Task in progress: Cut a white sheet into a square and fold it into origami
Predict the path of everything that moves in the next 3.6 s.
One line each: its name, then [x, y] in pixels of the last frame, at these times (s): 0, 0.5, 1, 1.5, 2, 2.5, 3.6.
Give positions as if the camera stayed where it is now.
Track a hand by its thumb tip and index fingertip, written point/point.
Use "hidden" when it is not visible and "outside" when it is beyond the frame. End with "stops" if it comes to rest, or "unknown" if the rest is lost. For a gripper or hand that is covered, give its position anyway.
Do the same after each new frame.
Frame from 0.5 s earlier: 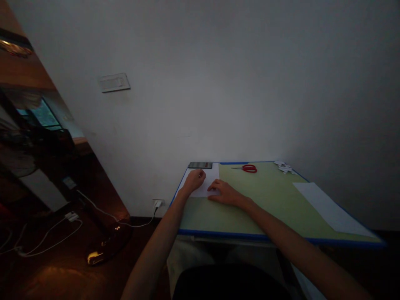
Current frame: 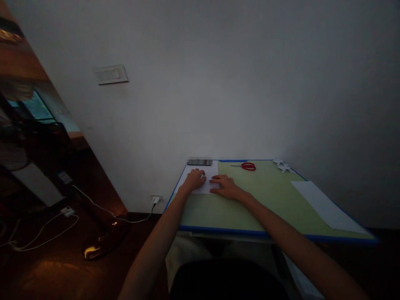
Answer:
white paper sheet: [201, 178] [201, 178] [201, 178] [201, 178] [200, 174] [201, 173] [197, 164]
right hand: [211, 190]/[210, 183] [211, 187]/[211, 182] [218, 176]/[218, 174] [217, 174]/[217, 173] [215, 178]/[215, 175] [213, 176]/[214, 172] [205, 159]/[207, 155]

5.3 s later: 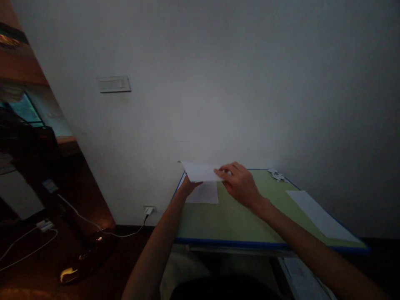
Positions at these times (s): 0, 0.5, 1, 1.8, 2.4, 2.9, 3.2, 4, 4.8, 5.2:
white paper sheet: [203, 172] [208, 195] [220, 203] [221, 193] [219, 198] [218, 199] [218, 200] [217, 189] [236, 193] [268, 248]
left hand: [206, 175]/[205, 170] [189, 163]/[204, 171] unknown
right hand: [223, 177]/[212, 171] [233, 215]/[220, 202] [227, 205]/[225, 190] [230, 177]/[229, 175] [225, 199]/[216, 178] [221, 201]/[213, 182] [220, 198]/[213, 183] [202, 199]/[200, 178] [258, 201]/[262, 211] [283, 233]/[285, 246]

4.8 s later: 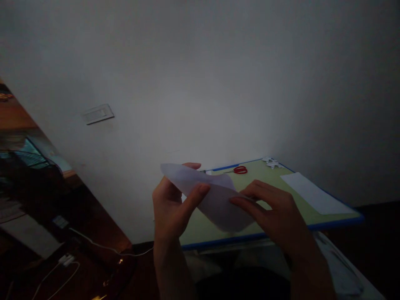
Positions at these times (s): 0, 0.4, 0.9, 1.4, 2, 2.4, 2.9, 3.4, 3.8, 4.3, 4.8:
white paper sheet: [214, 197] [250, 241] [239, 239] [239, 249] [233, 251] [231, 238] [232, 234] [238, 233] stops
left hand: [205, 184]/[196, 169] [213, 200]/[209, 195] [204, 199]/[200, 193] [189, 197]/[189, 206] [180, 199]/[184, 208] [191, 202]/[191, 196] [204, 206]/[197, 196] [200, 201]/[193, 193] [197, 200]/[192, 196] [194, 201]/[192, 196] [187, 203]/[188, 199]
right hand: [232, 200]/[237, 208] [260, 224]/[264, 236] [240, 225]/[254, 234] [242, 226]/[235, 225] [236, 245]/[228, 233] [239, 227]/[241, 235] [242, 219]/[239, 223] [242, 215]/[239, 214] [242, 217]/[242, 218] [243, 216]/[244, 219] [247, 222]/[249, 224]

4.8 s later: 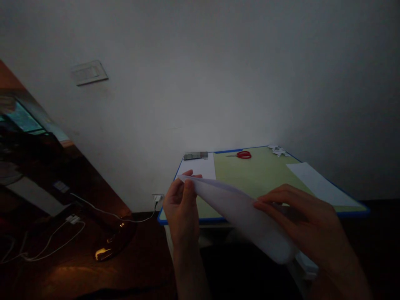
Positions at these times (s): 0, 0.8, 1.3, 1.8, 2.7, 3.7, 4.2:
white paper sheet: [244, 216] [238, 223] [240, 225] [242, 227] [240, 227] [244, 229] [249, 231]
left hand: [189, 179]/[190, 175] [172, 187]/[183, 184] [169, 188]/[180, 184] [168, 187]/[179, 185] [169, 190]/[177, 187] [169, 190]/[173, 189] [171, 188]/[177, 189]
right hand: [258, 205]/[259, 208] [264, 217]/[265, 218] [261, 218]/[266, 221] [262, 216]/[265, 220] [263, 216]/[265, 217] [265, 220]/[265, 223] [270, 215]/[267, 220]

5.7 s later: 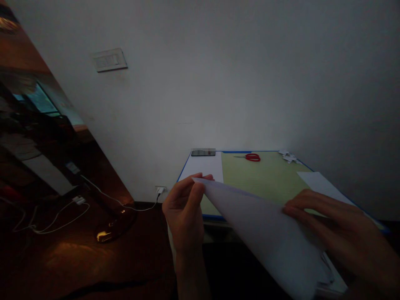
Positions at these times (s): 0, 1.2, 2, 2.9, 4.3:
white paper sheet: [267, 232] [277, 237] [275, 223] stops
left hand: [200, 182]/[199, 178] [196, 178]/[195, 179] [222, 179]/[221, 177] [214, 174]/[215, 183] [239, 183]/[238, 185]
right hand: [287, 211]/[286, 218] [286, 210]/[285, 218] [290, 205]/[291, 210] [292, 206]/[289, 211] [301, 201]/[302, 205]

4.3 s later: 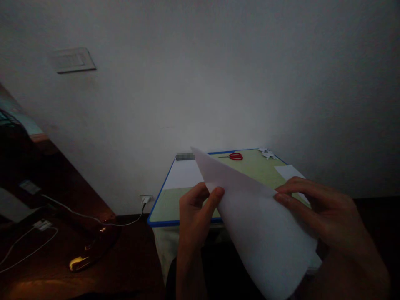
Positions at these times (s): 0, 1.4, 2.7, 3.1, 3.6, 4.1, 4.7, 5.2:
white paper sheet: [256, 223] [249, 214] [240, 200] [240, 202] [238, 196] [244, 191] [241, 190] [238, 193]
left hand: [220, 186]/[221, 187] [222, 184]/[220, 195] [224, 189]/[221, 197] [222, 188]/[215, 199] [217, 185]/[213, 194] [219, 192]/[218, 195] [214, 188]/[211, 198] [211, 187]/[206, 200]
right hand: [276, 196]/[277, 200] [260, 182]/[259, 184] [259, 177]/[259, 178] [261, 177]/[260, 177] [262, 177]/[261, 178] [267, 176]/[267, 176] [263, 177]/[263, 177] [261, 179]/[259, 180]

